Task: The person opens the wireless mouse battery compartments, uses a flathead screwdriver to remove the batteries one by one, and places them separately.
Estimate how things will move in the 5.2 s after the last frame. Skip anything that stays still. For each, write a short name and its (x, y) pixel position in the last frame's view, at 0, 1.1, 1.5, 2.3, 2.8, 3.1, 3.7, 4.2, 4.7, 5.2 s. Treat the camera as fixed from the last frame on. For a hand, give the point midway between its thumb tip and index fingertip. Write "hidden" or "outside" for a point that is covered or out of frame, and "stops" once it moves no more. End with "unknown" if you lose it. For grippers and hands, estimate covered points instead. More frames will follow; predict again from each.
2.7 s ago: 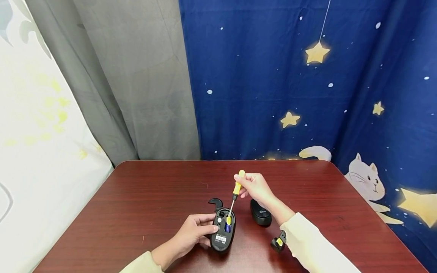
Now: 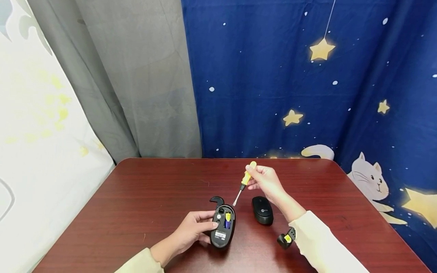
yellow-handled flathead screwdriver: (244, 184) (277, 183) (286, 182) (294, 188) (293, 198) (292, 201) stops
right hand: (242, 171) (276, 172) (286, 175) (296, 189) (297, 200) (296, 206) (294, 209) (294, 211) (294, 210) (296, 202)

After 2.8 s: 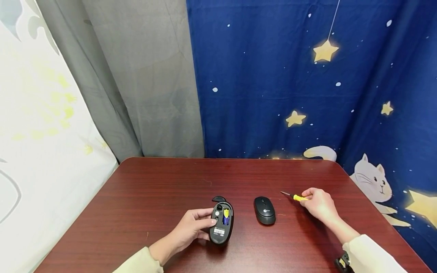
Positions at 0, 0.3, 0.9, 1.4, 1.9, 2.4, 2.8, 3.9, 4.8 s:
right hand: (299, 201) (298, 206) (297, 210) (297, 212) (297, 211) (299, 202) (286, 189) (239, 203) (229, 215)

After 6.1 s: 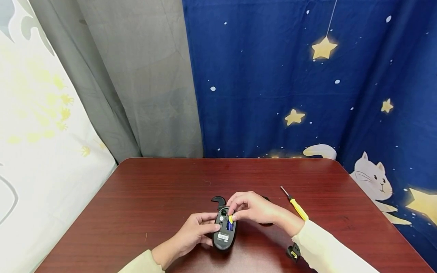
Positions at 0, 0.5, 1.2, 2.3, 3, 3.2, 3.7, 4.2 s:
gray and black wireless mouse: (225, 228) (225, 232) (225, 232) (225, 232) (223, 230) (222, 229) (216, 228) (212, 226)
blue and yellow battery: (230, 223) (231, 226) (231, 226) (232, 221) (236, 207) (237, 204) (236, 196) (235, 192)
left hand: (218, 223) (219, 225) (219, 226) (220, 226) (217, 224) (215, 223) (208, 222) (204, 220)
right hand: (226, 219) (227, 220) (226, 220) (228, 213) (234, 201) (235, 197) (234, 189) (233, 185)

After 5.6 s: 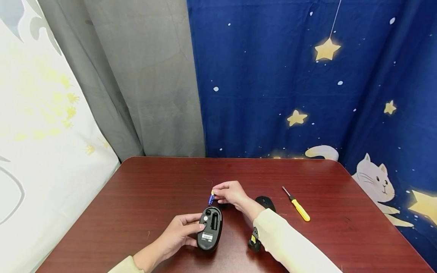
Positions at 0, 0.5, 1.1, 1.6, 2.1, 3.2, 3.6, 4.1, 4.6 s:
blue and yellow battery: (212, 199) (206, 204) (204, 205) (204, 205) (203, 206) (198, 205) stops
right hand: (209, 191) (203, 196) (200, 199) (201, 200) (200, 202) (208, 193) (214, 191) (221, 195) (216, 211)

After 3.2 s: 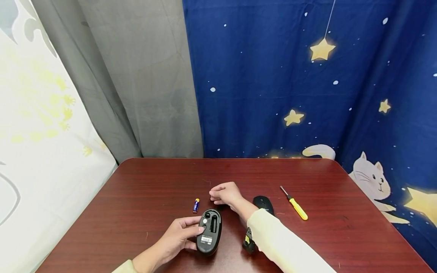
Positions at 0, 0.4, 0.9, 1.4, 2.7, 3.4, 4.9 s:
gray and black wireless mouse: (209, 231) (210, 228) (211, 225) (211, 224) (188, 207) (176, 197) (175, 200)
left hand: (202, 225) (203, 223) (203, 220) (203, 219) (178, 202) (168, 196) (167, 203)
right hand: (206, 194) (212, 191) (219, 195) (214, 211) (189, 201) (177, 194) (175, 201)

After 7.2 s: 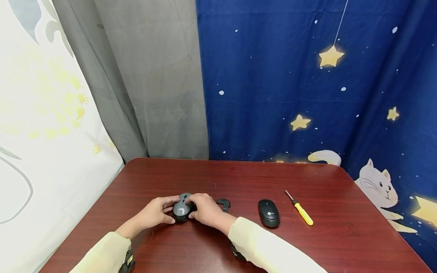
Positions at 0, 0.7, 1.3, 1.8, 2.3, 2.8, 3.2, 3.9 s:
left hand: (174, 210) (174, 205) (188, 205) (209, 212) (227, 216) (245, 217) (254, 214) (257, 214)
right hand: (183, 210) (189, 205) (206, 206) (230, 202) (250, 205) (266, 208) (275, 214) (274, 218)

